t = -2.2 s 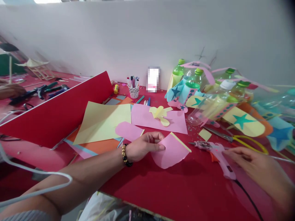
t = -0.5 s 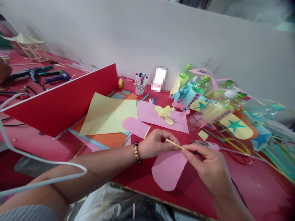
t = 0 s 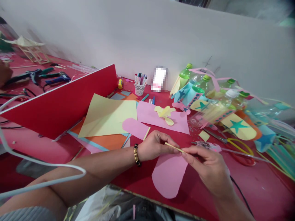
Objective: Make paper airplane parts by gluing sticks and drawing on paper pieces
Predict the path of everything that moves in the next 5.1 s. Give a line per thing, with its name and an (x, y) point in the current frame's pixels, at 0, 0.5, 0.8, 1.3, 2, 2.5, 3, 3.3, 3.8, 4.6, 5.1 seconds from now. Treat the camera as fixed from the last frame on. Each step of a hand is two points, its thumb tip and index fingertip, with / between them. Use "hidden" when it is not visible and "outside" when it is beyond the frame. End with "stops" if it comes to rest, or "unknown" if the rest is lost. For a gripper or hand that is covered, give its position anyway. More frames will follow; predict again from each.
pink paper wing with glued stick: (170, 174) (171, 165) (174, 160) (175, 146) (143, 135) (142, 130) (140, 120) stops
second pink paper wing with glued stick: (136, 128) (136, 128) (136, 128) (136, 128) (136, 128) (137, 135) (133, 127) hidden hidden hidden hidden
yellow rounded paper wing cutouts: (167, 116) (167, 116) (167, 116) (167, 116) (167, 116) (167, 116) (167, 116) (167, 116) (167, 116) (168, 116) (174, 126)
yellow rectangular paper strip: hidden hidden hidden hidden hidden hidden hidden hidden hidden (166, 113) (175, 119)
left hand: (182, 153)/(180, 150) (178, 146)/(177, 145) (177, 142)/(175, 142) (163, 125)/(164, 123) (141, 129)/(151, 122) (138, 128)/(139, 126) (137, 119)/(133, 119) (136, 109)/(135, 110) (186, 155)/(185, 147) (164, 116)/(163, 113) (170, 129)/(174, 131)
right hand: (183, 153)/(181, 153) (182, 151)/(180, 150) (183, 149)/(181, 149) (186, 144)/(184, 137) (184, 145)/(181, 139) (181, 148)/(177, 142) (181, 151)/(175, 145) (182, 148)/(177, 143) (183, 147)/(179, 140) (181, 150)/(176, 143) (183, 146)/(179, 142)

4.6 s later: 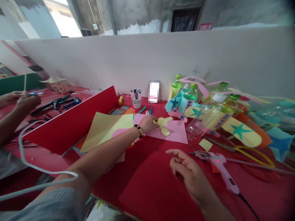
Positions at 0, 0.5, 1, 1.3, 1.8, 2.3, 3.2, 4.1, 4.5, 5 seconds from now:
yellow rounded paper wing cutouts: (163, 126) (161, 137) (169, 158) (166, 163) (168, 163) (169, 166) (166, 164) (161, 157) (161, 167) (167, 167)
yellow rectangular paper strip: (161, 123) (163, 129) (177, 147) (166, 154) (147, 129) (144, 137) stops
left hand: (159, 126)/(158, 123) (157, 140)/(162, 142) (157, 150)/(167, 146) (161, 155)/(163, 138) (149, 134)/(148, 124) (157, 165)/(162, 151) (161, 179)/(166, 159) (160, 154)/(156, 156) (161, 159)/(157, 159) (160, 154)/(154, 157)
right hand: (172, 162)/(167, 154) (173, 157)/(170, 153) (170, 157)/(168, 153) (167, 159)/(166, 152) (170, 159)/(170, 161) (168, 159)/(170, 163) (168, 155)/(170, 162) (167, 159)/(165, 156) (163, 161)/(162, 162) (168, 158)/(172, 168)

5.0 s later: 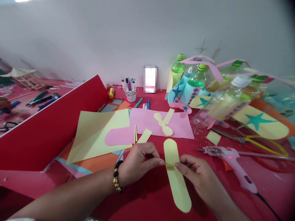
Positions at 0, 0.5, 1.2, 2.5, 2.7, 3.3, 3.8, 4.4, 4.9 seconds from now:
pink paper wing with glued stick: (120, 136) (120, 136) (120, 136) (127, 140) (138, 135) (142, 137) stops
second pink paper wing with glued stick: hidden hidden hidden (128, 142) (140, 137) hidden hidden hidden hidden
yellow rounded paper wing cutouts: (176, 174) (175, 170) (173, 167) (172, 168) (173, 169) (173, 164) (174, 165) (178, 162) (178, 162)
yellow rectangular paper strip: (145, 136) (145, 136) (145, 137) (148, 147) stops
left hand: (166, 161)/(159, 164) (159, 155)/(155, 159) (148, 142)/(145, 129) (135, 134)/(131, 129) (140, 126)/(136, 122) (135, 123)/(135, 124) (136, 123)/(133, 128) (137, 121)/(132, 131) (138, 123)/(135, 131)
right hand: (175, 163)/(181, 174) (176, 161)/(180, 170) (177, 162)/(178, 166) (175, 161)/(177, 167) (176, 162)/(177, 167) (179, 160)/(177, 154) (180, 162)/(177, 157) (191, 163)/(182, 149) (199, 160)/(191, 149)

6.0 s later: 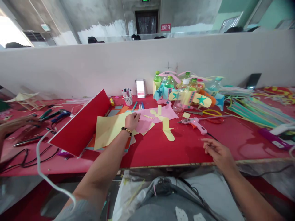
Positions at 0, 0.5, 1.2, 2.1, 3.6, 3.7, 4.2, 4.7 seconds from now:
right hand: (204, 145)/(202, 141) (205, 143)/(203, 138) (209, 143)/(204, 139) (207, 142)/(203, 139) (205, 136)/(205, 131) (202, 132)/(204, 127) (207, 130)/(207, 127) (206, 132)/(208, 131)

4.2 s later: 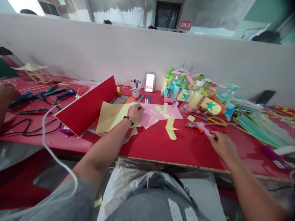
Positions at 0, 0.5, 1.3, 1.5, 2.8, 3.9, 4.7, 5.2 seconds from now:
pink hot glue gun: (202, 128) (203, 128) (208, 123) stops
blue marker pen: (149, 101) (149, 101) (149, 101) (149, 101) (150, 99) (155, 102) stops
left hand: (144, 109)/(142, 111) (143, 108)/(142, 111) (144, 108)/(142, 112) (144, 108)/(142, 112) (150, 103)/(145, 98) (144, 95)/(144, 93) (143, 99)/(143, 98) (148, 102)/(147, 103)
right hand: (209, 136)/(209, 133) (208, 137)/(210, 137) (209, 129)/(214, 125) unknown

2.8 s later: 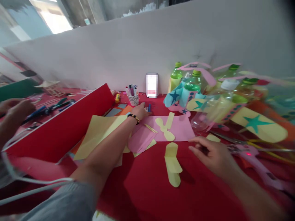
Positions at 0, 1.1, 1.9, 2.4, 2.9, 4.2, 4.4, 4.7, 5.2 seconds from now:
yellow rounded paper wing cutouts: (172, 164) (172, 164) (172, 164) (172, 164) (172, 164) (173, 161) (176, 159) (175, 158) (172, 156)
pale pink marker pen: hidden (147, 110) (147, 110) (151, 110) (177, 114) (214, 149) (209, 148) (208, 141) (204, 146)
blue marker pen: (149, 109) (156, 113) stops
left hand: (151, 113)/(145, 107) (143, 104)/(144, 100) (142, 109)/(142, 107) (147, 113)/(147, 114) (167, 118)/(166, 122) (170, 189)/(169, 192) (168, 181)/(168, 186) (168, 176)/(171, 181) (164, 180)/(171, 184)
right hand: (192, 146)/(190, 144) (189, 149)/(187, 147) (189, 149)/(187, 146) (189, 149)/(187, 146) (190, 148)/(187, 142) (207, 139)/(207, 139) (203, 140)/(204, 140) (205, 137)/(205, 137) (199, 148)/(198, 145)

